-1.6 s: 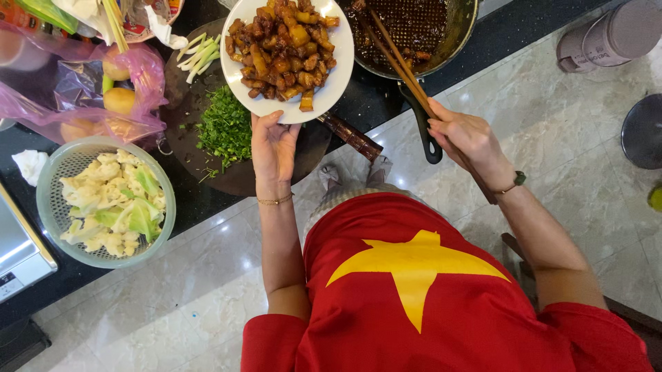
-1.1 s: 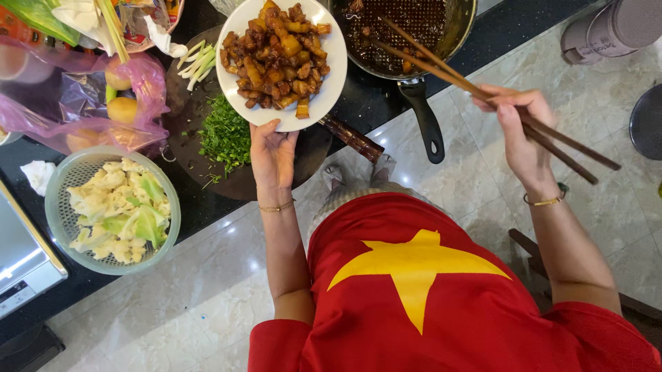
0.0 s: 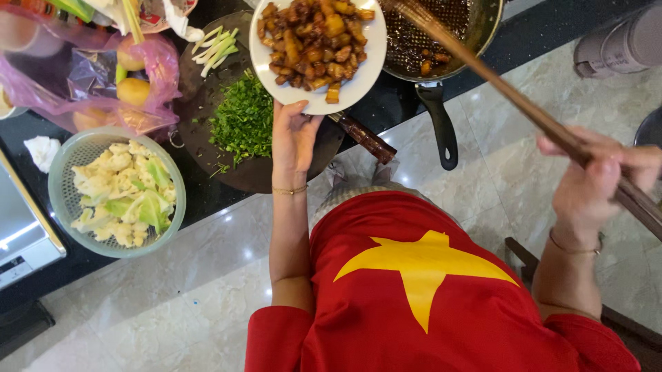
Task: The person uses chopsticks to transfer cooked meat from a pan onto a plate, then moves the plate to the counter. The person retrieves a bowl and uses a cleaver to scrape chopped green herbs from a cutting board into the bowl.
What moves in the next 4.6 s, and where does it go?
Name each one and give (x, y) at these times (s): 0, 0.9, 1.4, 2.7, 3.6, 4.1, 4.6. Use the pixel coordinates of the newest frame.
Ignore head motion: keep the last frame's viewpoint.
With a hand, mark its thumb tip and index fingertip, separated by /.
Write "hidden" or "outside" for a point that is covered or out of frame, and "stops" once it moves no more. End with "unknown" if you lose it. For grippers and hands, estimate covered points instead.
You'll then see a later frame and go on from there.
white plate of cooked meat: (318, 46) (321, 50) (319, 48) (351, 47) (328, 48) stops
pair of long wooden chopsticks: (538, 116) (566, 85) (570, 107) (522, 95) (585, 94) (559, 113) (566, 114)
left hand: (302, 106)/(290, 78) (305, 108)/(293, 80) (303, 108)/(292, 79) (326, 103)/(319, 75) (310, 109)/(299, 81) stops
right hand: (593, 160)/(588, 151) (645, 85)/(620, 95) (600, 101)/(591, 108) (638, 152)/(607, 144) (626, 89)/(612, 95) (584, 117)/(579, 119) (593, 123)/(591, 120)

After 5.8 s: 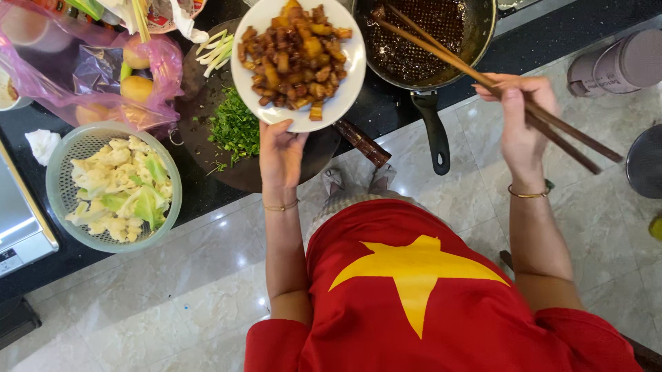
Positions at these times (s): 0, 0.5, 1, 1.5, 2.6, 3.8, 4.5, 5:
pair of long wooden chopsticks: (494, 91) (445, 108) (444, 124) (504, 153) (472, 135) (472, 100) (452, 128) (450, 113)
right hand: (512, 83)/(508, 84) (453, 121)/(455, 120) (447, 152)/(449, 147) (496, 161)/(502, 157) (479, 144)/(480, 146) (486, 101)/(484, 101) (456, 147)/(461, 143) (461, 122)/(460, 125)

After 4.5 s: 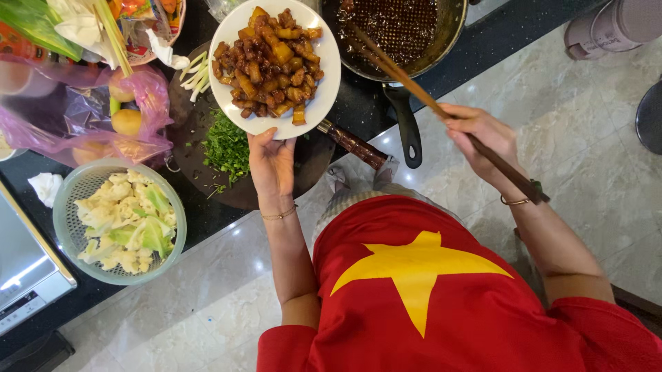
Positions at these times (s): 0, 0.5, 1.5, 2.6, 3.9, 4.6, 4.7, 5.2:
white plate of cooked meat: (274, 69) (276, 70) (278, 70) (283, 69) (296, 69) (280, 71) stops
pair of long wooden chopsticks: (443, 114) (439, 98) (484, 91) (513, 78) (503, 86) (463, 81) (444, 91) (474, 78)
left hand: (270, 132)/(254, 107) (271, 132)/(256, 106) (274, 131)/(260, 106) (278, 132)/(263, 106) (288, 130)/(275, 105) (277, 134)/(261, 110) stops
right hand: (449, 132)/(453, 127) (451, 106)/(451, 108) (487, 93)/(491, 98) (490, 73)/(489, 70) (491, 82)/(495, 82) (473, 88)/(471, 90) (449, 105)/(453, 108) (493, 77)/(489, 85)

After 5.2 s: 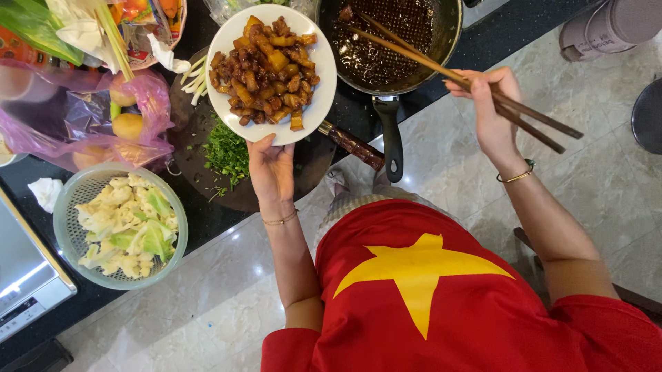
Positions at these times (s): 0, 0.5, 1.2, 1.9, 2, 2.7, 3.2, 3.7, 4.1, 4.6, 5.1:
pair of long wooden chopsticks: (460, 82) (428, 110) (445, 95) (457, 94) (452, 92) (456, 75) (452, 91) (443, 82) (441, 73) (471, 75) (442, 96)
right hand: (479, 81)/(475, 88) (431, 125)/(432, 120) (470, 100)/(459, 97) (480, 96)/(465, 89) (478, 97)/(463, 91) (494, 77)/(475, 74) (472, 93)/(459, 87) (470, 83)/(457, 83) (479, 78)/(468, 76) (513, 81)/(500, 79) (457, 112)/(453, 106)

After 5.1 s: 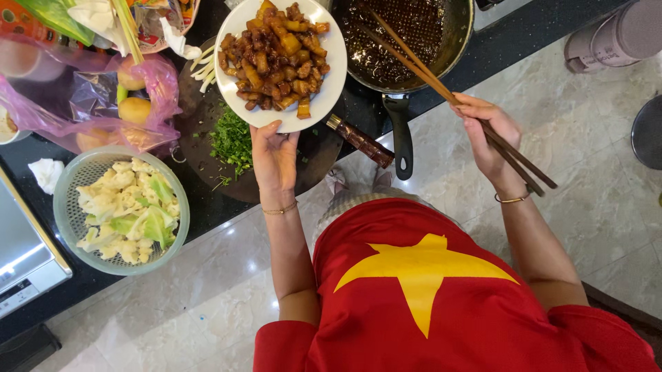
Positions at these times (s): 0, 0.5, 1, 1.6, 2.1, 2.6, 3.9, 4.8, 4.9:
white plate of cooked meat: (281, 63) (298, 65) (322, 59) (308, 62) (291, 70) (306, 73) (315, 84) (304, 80) (301, 81)
pair of long wooden chopsticks: (455, 101) (507, 79) (486, 116) (513, 92) (526, 123) (589, 84) (566, 57) (516, 95) (525, 95)
black frying pan: (402, 27) (402, 27) (402, 27) (402, 27) (402, 27) (402, 27) (431, 20) (448, 20) (448, 20)
left hand: (274, 125)/(259, 100) (289, 123)/(275, 98) (306, 117)/(297, 91) (295, 119)/(283, 95) (283, 129)/(268, 102) (302, 133)/(285, 107) (322, 146)/(301, 125) (308, 143)/(287, 119) (305, 143)/(285, 119)
right hand: (469, 118)/(466, 112) (549, 81)/(541, 86) (584, 127)/(569, 138) (621, 132)/(597, 131) (523, 120)/(518, 120) (637, 83)/(627, 85) (566, 52)/(566, 55) (524, 102)/(524, 99) (533, 101)/(532, 99)

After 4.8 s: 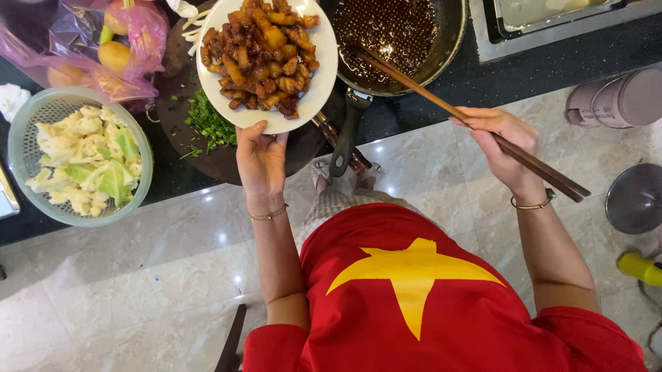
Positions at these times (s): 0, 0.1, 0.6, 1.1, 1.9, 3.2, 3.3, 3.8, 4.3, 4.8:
white plate of cooked meat: (267, 63) (263, 63) (256, 62) (260, 54) (266, 51) (337, 43) stops
pair of long wooden chopsticks: (465, 120) (473, 121) (444, 125) (472, 148) (469, 128) (498, 149) (500, 149) (499, 155) (490, 156) (490, 140)
left hand: (260, 126)/(246, 99) (257, 125)/(243, 98) (249, 123)/(235, 98) (251, 116)/(238, 88) (254, 112)/(242, 85) (310, 98)/(303, 69) stops
right hand: (472, 128)/(471, 125) (480, 129)/(479, 126) (459, 136)/(462, 138) (472, 153)/(479, 156) (466, 126)/(470, 127) (548, 198)/(559, 182) (553, 200)/(561, 181) (547, 202)/(554, 181) (538, 193)/(538, 183) (584, 174)/(562, 170)

